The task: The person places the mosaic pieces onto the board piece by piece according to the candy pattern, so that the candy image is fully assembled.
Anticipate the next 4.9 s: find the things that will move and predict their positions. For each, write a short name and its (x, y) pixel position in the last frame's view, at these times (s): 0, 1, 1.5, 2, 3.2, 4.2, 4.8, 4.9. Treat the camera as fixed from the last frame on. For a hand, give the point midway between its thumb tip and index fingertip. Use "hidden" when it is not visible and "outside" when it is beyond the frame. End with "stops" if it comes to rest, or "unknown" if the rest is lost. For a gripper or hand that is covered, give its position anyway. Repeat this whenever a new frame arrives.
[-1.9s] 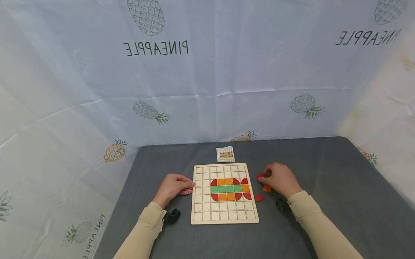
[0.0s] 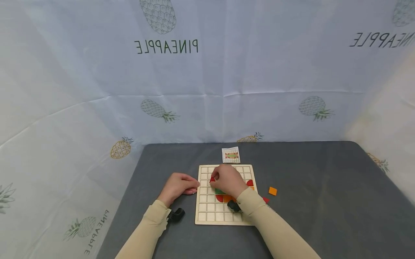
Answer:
orange square mosaic piece: (273, 191) (273, 191) (273, 191) (273, 191) (231, 182) (211, 191) stops
right hand: (212, 184) (209, 186) (232, 183) (277, 195) (233, 186) (212, 193) (221, 191) (230, 190)

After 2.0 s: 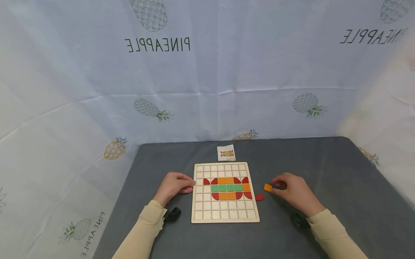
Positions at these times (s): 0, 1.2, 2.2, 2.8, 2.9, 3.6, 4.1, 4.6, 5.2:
orange square mosaic piece: (268, 188) (226, 180) (206, 189) stops
red quarter-circle mosaic piece: (259, 197) (259, 197) (259, 197) (259, 197) (259, 197) (259, 196) (260, 196) (252, 188) (212, 189)
right hand: (272, 191) (228, 184) (208, 192) (216, 189) (225, 188) (260, 201) (259, 201) (251, 193) (211, 194)

